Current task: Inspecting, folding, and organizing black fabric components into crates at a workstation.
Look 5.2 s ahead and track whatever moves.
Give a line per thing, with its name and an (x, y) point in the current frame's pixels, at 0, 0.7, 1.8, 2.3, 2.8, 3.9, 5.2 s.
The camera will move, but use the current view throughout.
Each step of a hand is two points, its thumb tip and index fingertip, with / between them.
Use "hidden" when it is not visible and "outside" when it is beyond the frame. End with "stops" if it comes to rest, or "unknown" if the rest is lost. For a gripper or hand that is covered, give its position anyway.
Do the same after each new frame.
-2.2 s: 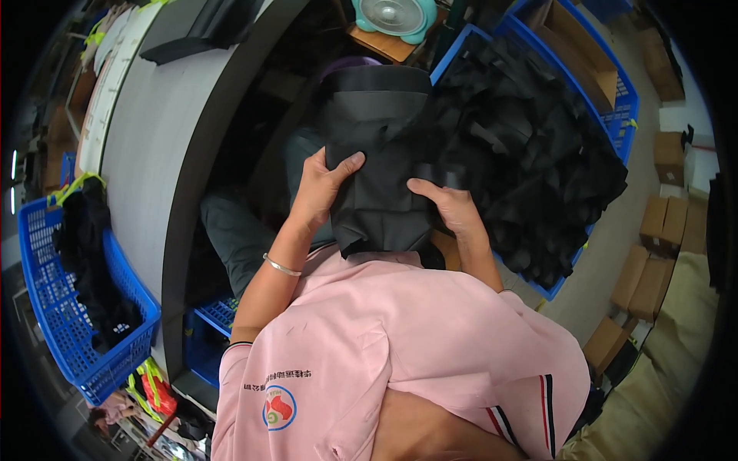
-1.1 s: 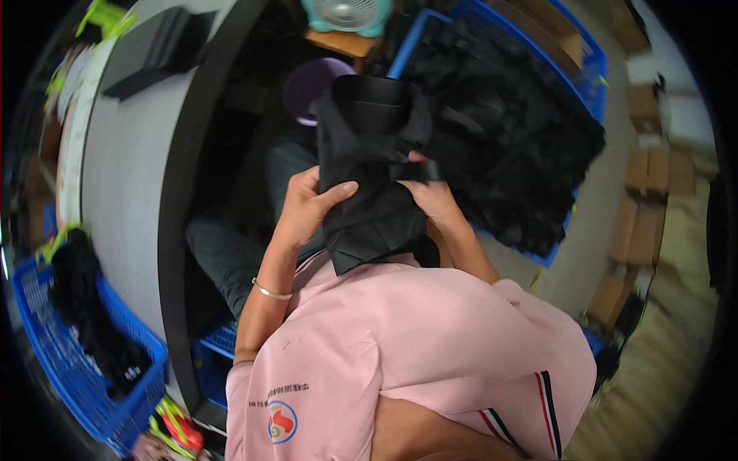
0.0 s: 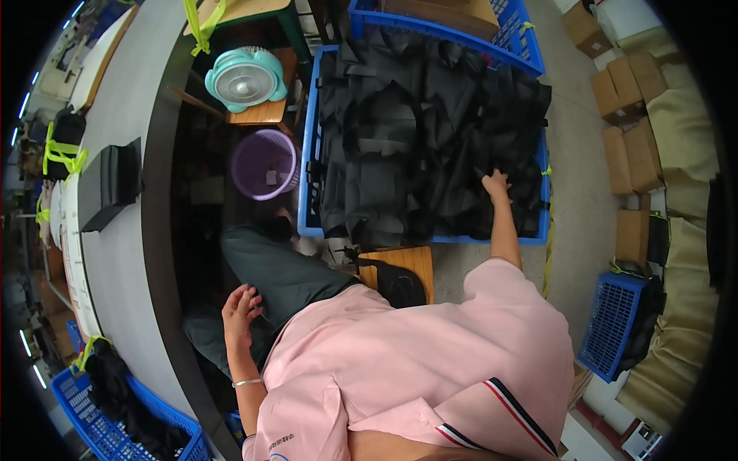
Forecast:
bunch of black fabric pieces: (129, 406) (129, 406) (129, 406) (140, 408) (136, 397) (135, 382) (135, 382)
black fabric piece with straps: hidden hidden hidden hidden (126, 343) (127, 325) (174, 307)
left hand: (246, 293)/(247, 286) (242, 322)/(242, 317) (138, 396)/(119, 413) (142, 404)/(135, 403) (140, 361)/(126, 358) (157, 344)/(133, 348) (200, 350)/(200, 345)
right hand: (480, 176)/(496, 167) (448, 114)/(458, 91) (313, 137)/(290, 109) (208, 265)/(178, 255) (156, 325)/(130, 326) (156, 346)/(142, 341) (150, 281)/(148, 278)

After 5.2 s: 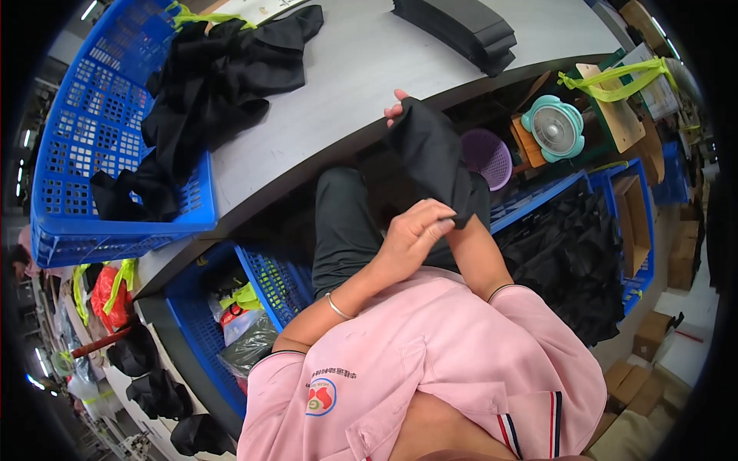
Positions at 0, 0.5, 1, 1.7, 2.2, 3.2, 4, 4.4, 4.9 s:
black fabric piece with straps: (432, 156) (350, 158) (372, 177) (413, 214) (377, 208) (379, 197) (339, 121) (346, 89) (351, 84)
left hand: (446, 219)/(449, 217) (333, 98)/(341, 107) (391, 153)/(386, 154) (377, 186)/(398, 182) (393, 132)/(398, 119) (356, 206)/(364, 194) (318, 163)/(327, 146) (338, 148)/(333, 138) (343, 118)/(332, 110)
right hand: (410, 104)/(400, 96) (364, 201)/(365, 182) (398, 173)/(422, 131) (388, 145)/(386, 151) (345, 243)/(342, 249) (408, 104)/(396, 113) (416, 102)/(412, 99) (411, 64)/(418, 47) (380, 101)/(371, 101)

